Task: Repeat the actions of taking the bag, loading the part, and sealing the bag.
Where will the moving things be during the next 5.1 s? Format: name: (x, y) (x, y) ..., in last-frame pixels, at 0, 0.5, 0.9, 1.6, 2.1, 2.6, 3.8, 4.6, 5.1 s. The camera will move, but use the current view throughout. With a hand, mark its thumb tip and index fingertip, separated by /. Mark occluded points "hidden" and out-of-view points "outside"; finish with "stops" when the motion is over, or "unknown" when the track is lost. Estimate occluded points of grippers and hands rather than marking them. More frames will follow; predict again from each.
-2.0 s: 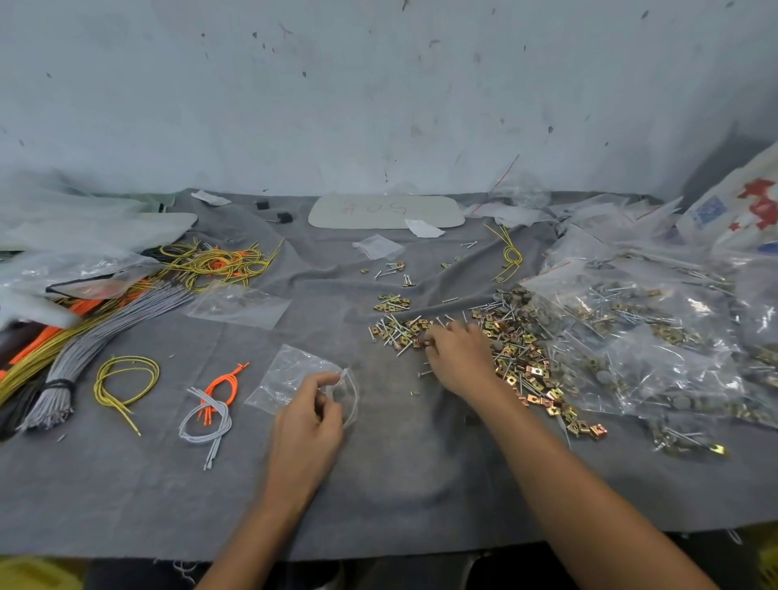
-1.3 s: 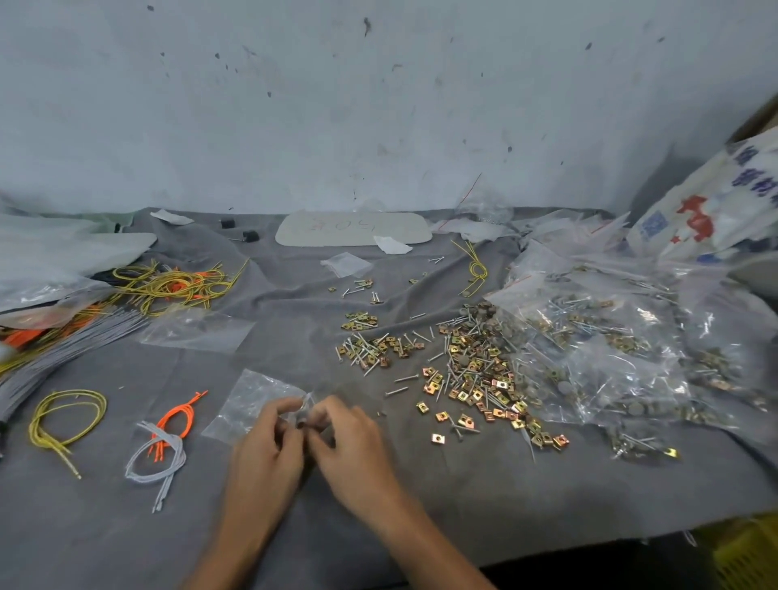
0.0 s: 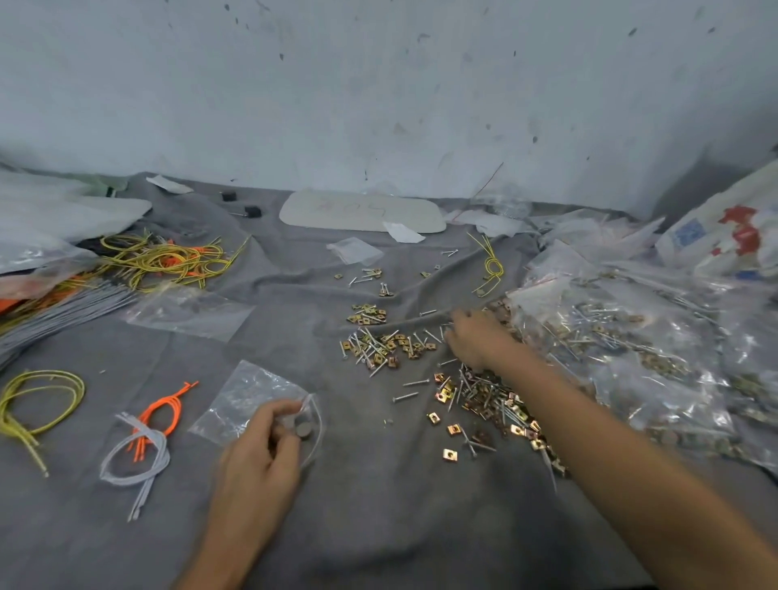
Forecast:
clear zip bag with hardware: (255, 410) (259, 411) (256, 412) (255, 414) (255, 412) (258, 413) (259, 422) (282, 421) (343, 498)
left hand: (290, 440)/(305, 413) (291, 435)/(304, 414) (291, 432)/(304, 415) (297, 434)/(302, 410) (292, 441)/(304, 407) (297, 434)/(304, 413) (266, 435)/(263, 414) (301, 481)/(290, 463) (288, 442)/(290, 437)
right hand: (447, 327)/(455, 318) (430, 359)/(422, 353) (442, 358)/(437, 337) (342, 421)/(351, 410) (312, 451)/(299, 436) (451, 373)/(441, 368) (329, 431)/(340, 411) (325, 415)/(326, 422) (372, 346)/(360, 350)

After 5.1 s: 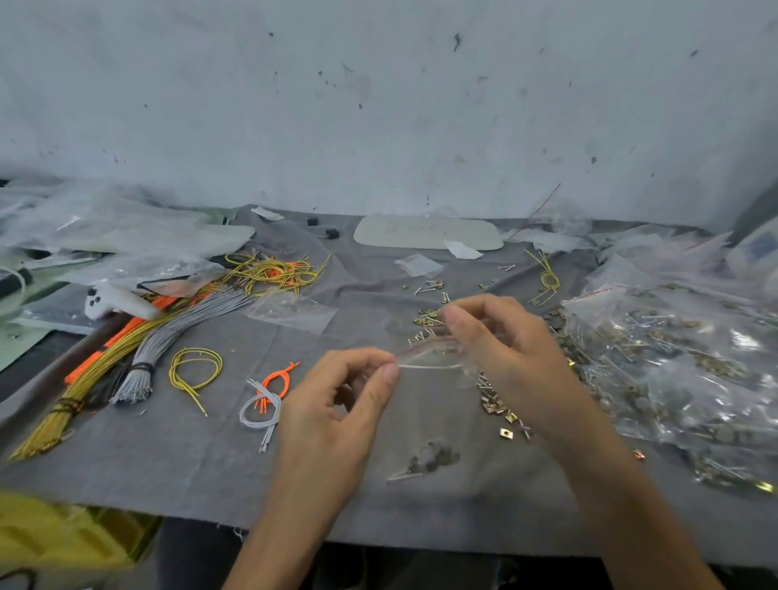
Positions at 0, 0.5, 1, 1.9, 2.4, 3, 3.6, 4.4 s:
clear zip bag with hardware: (428, 411) (456, 451) (458, 471) (458, 466) (650, 359) hidden hidden hidden
clear zip bag: (292, 313) (292, 313) (292, 313) (292, 313) (292, 313) (292, 313) (362, 371) (350, 333)
left hand: (394, 370)/(394, 368) (419, 405)/(425, 399) (433, 415)/(439, 406) (405, 409)/(394, 405) (411, 421)/(407, 391) (319, 347)/(323, 344) (398, 396)/(377, 405) (337, 342)/(338, 351)
right hand: (448, 313)/(438, 319) (430, 408)/(433, 390) (446, 418)/(450, 414) (554, 431)/(552, 421) (666, 291)/(658, 294) (541, 344)/(550, 350) (410, 437)/(410, 435) (409, 407)/(407, 415)

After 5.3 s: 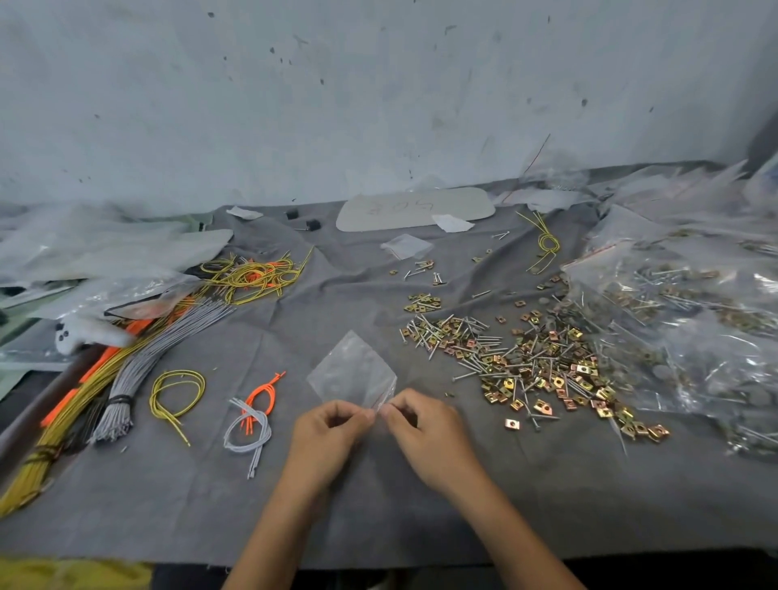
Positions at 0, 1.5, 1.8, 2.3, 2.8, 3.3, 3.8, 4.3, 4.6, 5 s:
clear zip bag: (353, 375) (339, 404) (335, 394) (347, 389) (344, 392) stops
left hand: (371, 414)/(368, 426) (357, 422)/(356, 409) (348, 418)/(356, 399) (368, 392)/(380, 384) (370, 393)/(383, 382) (365, 401)/(379, 377) stops
right hand: (385, 405)/(391, 421) (379, 424)/(369, 404) (380, 426)/(361, 409) (519, 409)/(512, 402) (542, 403)/(546, 408) (468, 393)/(467, 405) (381, 393)/(383, 390) (394, 405)/(397, 400) (389, 401)/(400, 401) (385, 413)/(378, 398)

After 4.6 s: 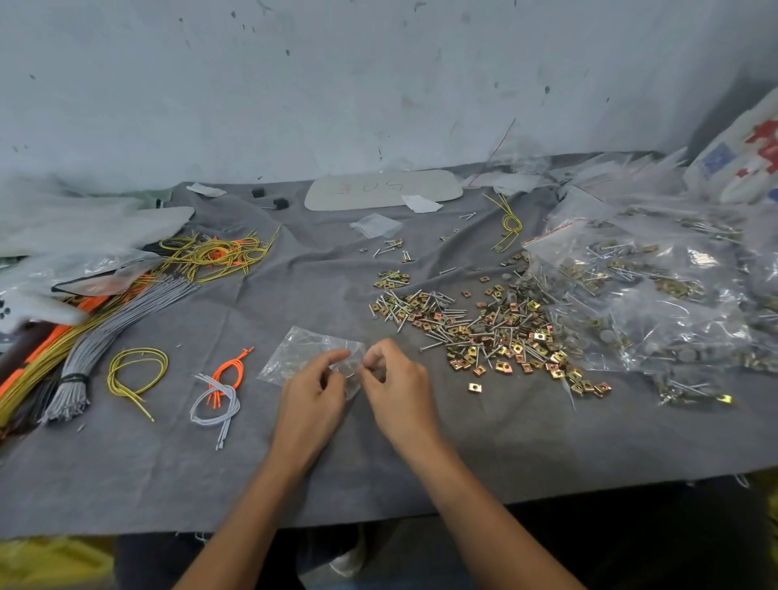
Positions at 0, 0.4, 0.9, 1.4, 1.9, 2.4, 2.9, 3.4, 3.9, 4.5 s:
right hand: (359, 369)/(369, 368) (355, 381)/(348, 367) (465, 329)/(462, 328) (436, 335)/(438, 335) (428, 334)/(433, 333) (385, 354)/(391, 354) (366, 365)/(368, 363) (362, 372)/(357, 366) (385, 356)/(387, 355) (362, 369)/(358, 363)

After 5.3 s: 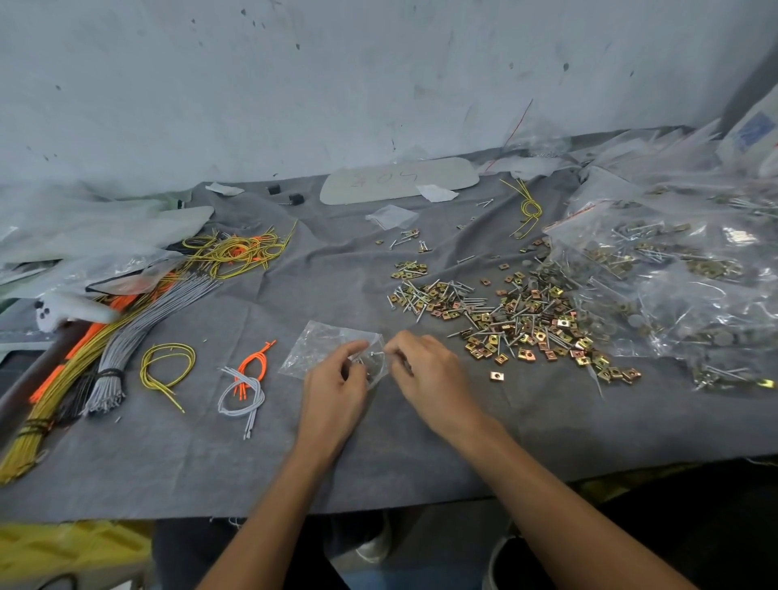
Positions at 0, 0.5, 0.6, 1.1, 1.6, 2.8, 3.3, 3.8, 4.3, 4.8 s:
right hand: (394, 360)/(393, 357) (388, 373)/(369, 366) (404, 354)/(396, 346) (419, 349)/(418, 342) (385, 356)/(393, 363) (382, 365)/(386, 366) (388, 379)/(367, 358) (395, 370)/(381, 355) (400, 350)/(404, 357) (387, 371)/(373, 358)

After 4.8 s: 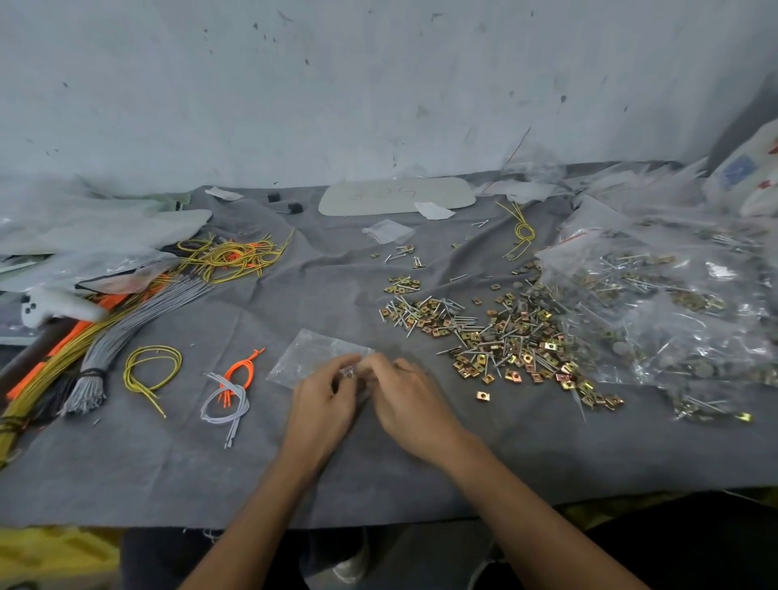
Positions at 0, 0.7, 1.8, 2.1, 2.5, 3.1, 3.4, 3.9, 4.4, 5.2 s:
right hand: (375, 385)/(361, 372) (403, 342)/(400, 326) (399, 339)/(398, 338) (360, 377)/(363, 379) (357, 373)/(363, 377) (367, 374)/(353, 363) (413, 356)/(412, 350) (413, 344)/(420, 341) (361, 374)/(362, 371) (404, 347)/(406, 349)

